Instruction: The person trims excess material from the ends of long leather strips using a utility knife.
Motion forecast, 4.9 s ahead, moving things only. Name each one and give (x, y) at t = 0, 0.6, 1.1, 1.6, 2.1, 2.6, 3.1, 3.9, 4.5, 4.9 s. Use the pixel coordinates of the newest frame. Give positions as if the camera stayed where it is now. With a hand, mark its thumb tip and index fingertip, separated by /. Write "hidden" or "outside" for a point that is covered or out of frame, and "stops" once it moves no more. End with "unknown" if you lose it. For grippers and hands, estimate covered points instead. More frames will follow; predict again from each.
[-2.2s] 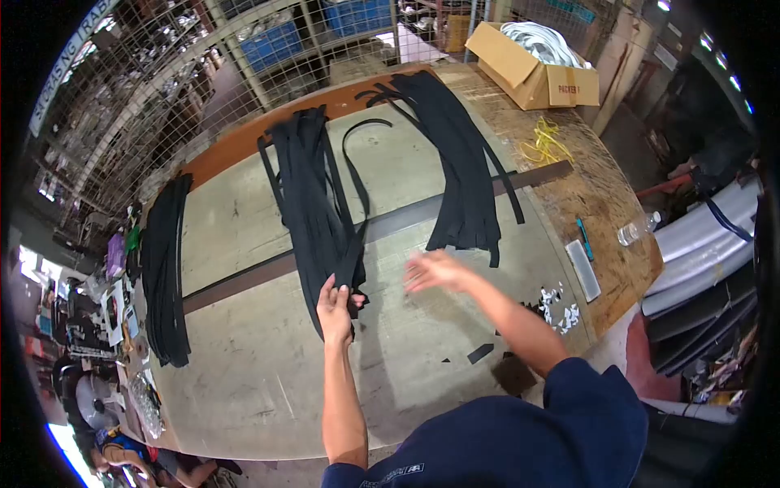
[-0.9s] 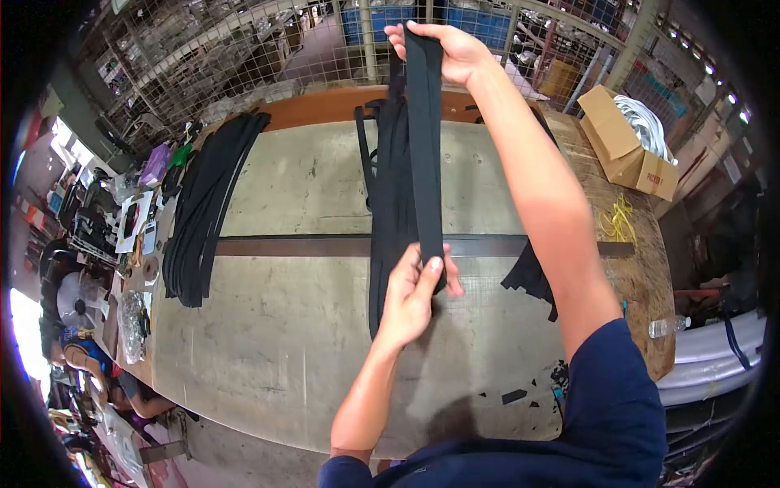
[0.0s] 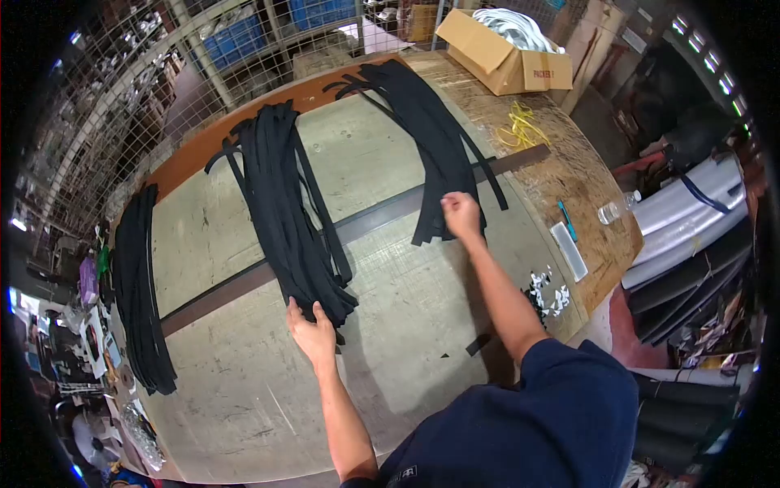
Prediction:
long black leather strip: hidden (469, 176) (463, 162) (463, 163) (447, 183) (448, 288) (426, 392) (409, 437) (424, 429) (430, 425)
left hand: (314, 305)/(289, 297) (423, 386)/(412, 375) (428, 386)/(417, 375) (431, 381)/(422, 370) (440, 338)/(428, 324) (429, 409)/(433, 402) (282, 463)/(279, 459) (474, 400)/(476, 383) (475, 396)/(480, 376) (484, 391)/(486, 373)
right hand: (442, 201)/(446, 197) (460, 206)/(471, 196) (462, 204)/(471, 193) (464, 207)/(474, 197) (459, 227)/(461, 227) (447, 275)/(440, 282) (501, 334)/(494, 334) (478, 389)/(475, 396) (505, 365)/(501, 354) (503, 371)/(500, 362)

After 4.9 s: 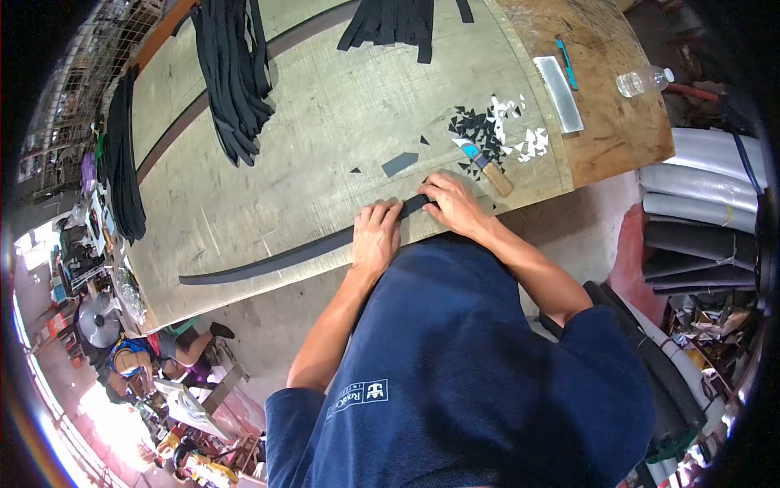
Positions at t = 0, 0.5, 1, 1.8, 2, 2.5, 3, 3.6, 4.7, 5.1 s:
small gray pointed template: (400, 163) (400, 163) (400, 163) (400, 163) (400, 163) (400, 163) (402, 207) (411, 208) stops
left hand: (396, 228)/(400, 203) (399, 226)/(407, 206) (399, 227)/(408, 207) (398, 227)/(409, 206) (397, 227)/(409, 206) (397, 226)/(401, 213) (394, 228)/(396, 218) (397, 224)/(396, 210) stops
right hand: (426, 207)/(422, 193) (435, 207)/(436, 200) (436, 206)/(437, 200) (434, 206)/(426, 187) (432, 206)/(426, 193) (421, 186)/(416, 170) (415, 210)/(410, 194) (423, 210)/(420, 196) (435, 206)/(436, 201) (436, 206)/(437, 201)

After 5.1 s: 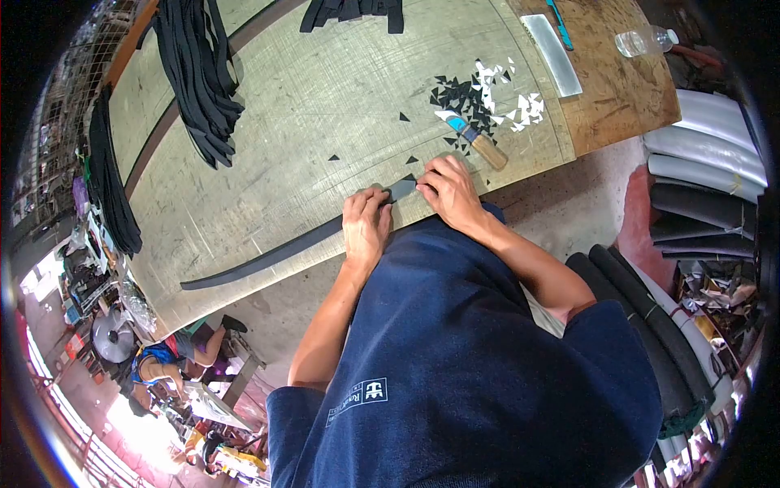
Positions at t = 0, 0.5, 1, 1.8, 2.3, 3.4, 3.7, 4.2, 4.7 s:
utility knife with wooden handle and blue tape: (473, 138) (473, 138) (473, 138) (468, 136) (427, 172) (417, 185) (422, 184) (428, 184) (430, 177)
left hand: (386, 208)/(383, 195) (387, 208)/(385, 196) (391, 208)/(388, 194) (394, 211)/(405, 186) (400, 210)/(407, 185) stops
right hand: (422, 188)/(423, 183) (421, 188)/(424, 183) (409, 184)/(423, 170) (473, 151)/(477, 132) (446, 187)/(425, 169) (428, 198)/(411, 177) (436, 194)/(415, 174) (442, 197)/(419, 176) (455, 189)/(429, 174)

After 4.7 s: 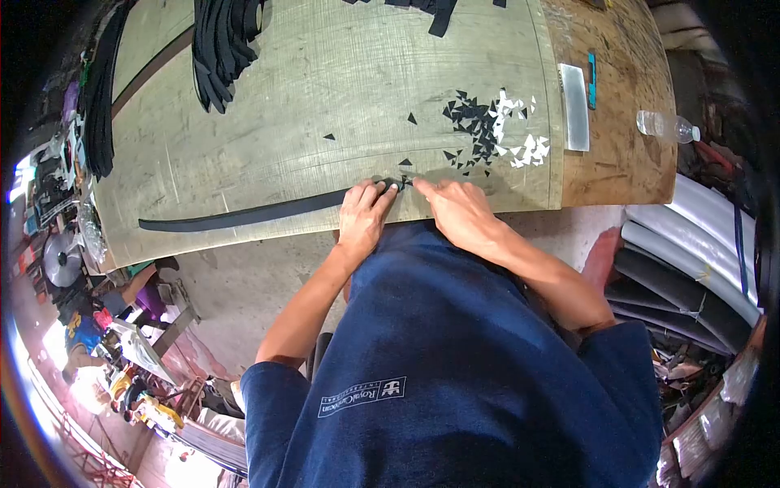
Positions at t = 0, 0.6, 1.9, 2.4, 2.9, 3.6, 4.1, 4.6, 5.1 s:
long black leather strip: (274, 211) (271, 211) (280, 210) (297, 239) (295, 230) (294, 232) (279, 226) (264, 221) (264, 221)
utility knife with wooden handle and blue tape: (420, 185) (421, 191) (422, 197) (407, 201) (403, 203) (402, 205) (434, 197) (459, 144) (463, 146)
small gray pointed template: (391, 185) (389, 185) (391, 186) (393, 186) (394, 188) (395, 187) (397, 184) (393, 183) (371, 150)
left hand: (386, 210)/(395, 186) (387, 203)/(393, 188) (378, 207)/(395, 186) (371, 202)/(399, 189) (371, 203)/(398, 188) (373, 200)/(401, 186) (378, 202)/(400, 190) (383, 200)/(395, 184) (368, 209)/(371, 183)
right hand: (442, 205)/(421, 182) (430, 210)/(416, 186) (433, 227)/(433, 196) (394, 239)/(415, 210) (392, 225)/(410, 206) (392, 230)/(410, 204) (431, 227)/(439, 205) (458, 173)/(462, 148) (402, 185)/(399, 174)

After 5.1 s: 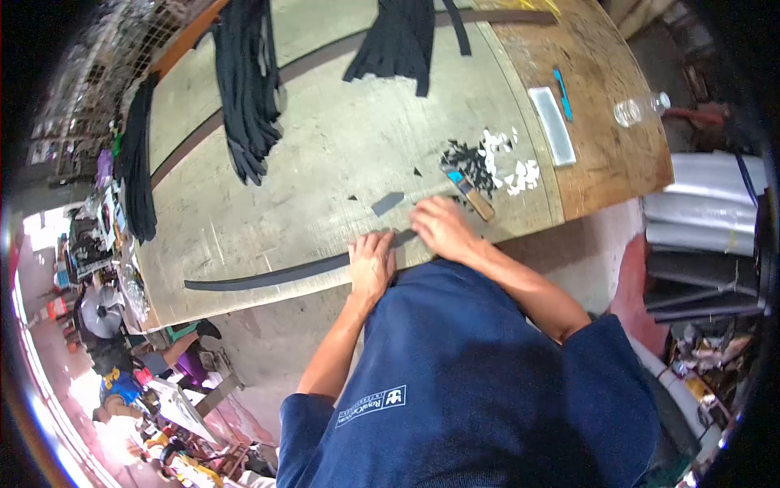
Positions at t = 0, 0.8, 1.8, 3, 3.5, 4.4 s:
long black leather strip: (305, 271) (230, 300) (104, 119) (218, 72) hidden hidden
pair of long black leather strips: hidden hidden hidden hidden outside (335, 111)
left hand: (392, 254)/(391, 231) (278, 308)/(294, 291) (207, 280)/(209, 259) (244, 173)/(235, 173) (315, 243)/(306, 236) (330, 155)/(345, 155)
right hand: (416, 228)/(413, 219) (238, 283)/(256, 302) (71, 110)/(84, 69) (395, 40)/(409, 33) (381, 40)/(400, 26) (320, 216)/(331, 219)

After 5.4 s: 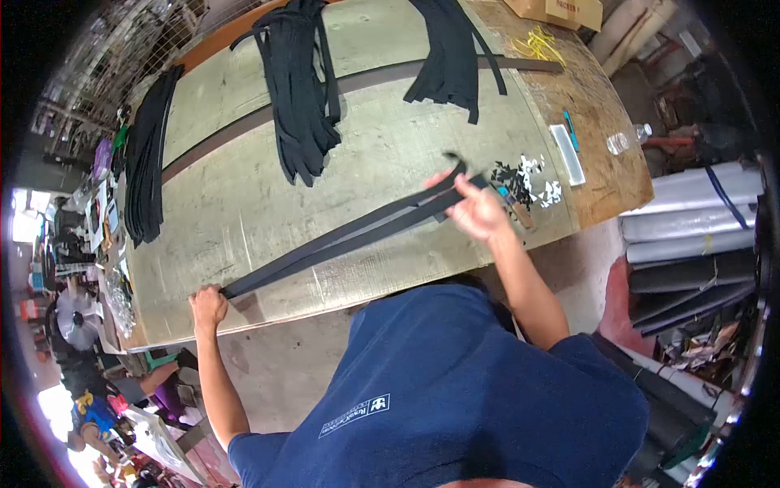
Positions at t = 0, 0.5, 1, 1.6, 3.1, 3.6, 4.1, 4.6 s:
pair of long black leather strips: (347, 238) (318, 267) (329, 272) (333, 268) (360, 266) (374, 262) (383, 256) (385, 258)
left hand: (219, 297)/(219, 290) (411, 251)/(407, 213) (416, 249)/(410, 233) (404, 255)/(400, 232) (448, 247)/(447, 237) (450, 246)/(446, 237) (456, 244)/(454, 231) (457, 243)/(453, 234)
right hand: (460, 175)/(442, 176) (419, 229)/(409, 230) (481, 226)/(484, 217) (460, 224)/(458, 214) (466, 241)/(463, 225) (467, 240)/(465, 224) (471, 240)/(469, 226) (472, 239)/(472, 222)

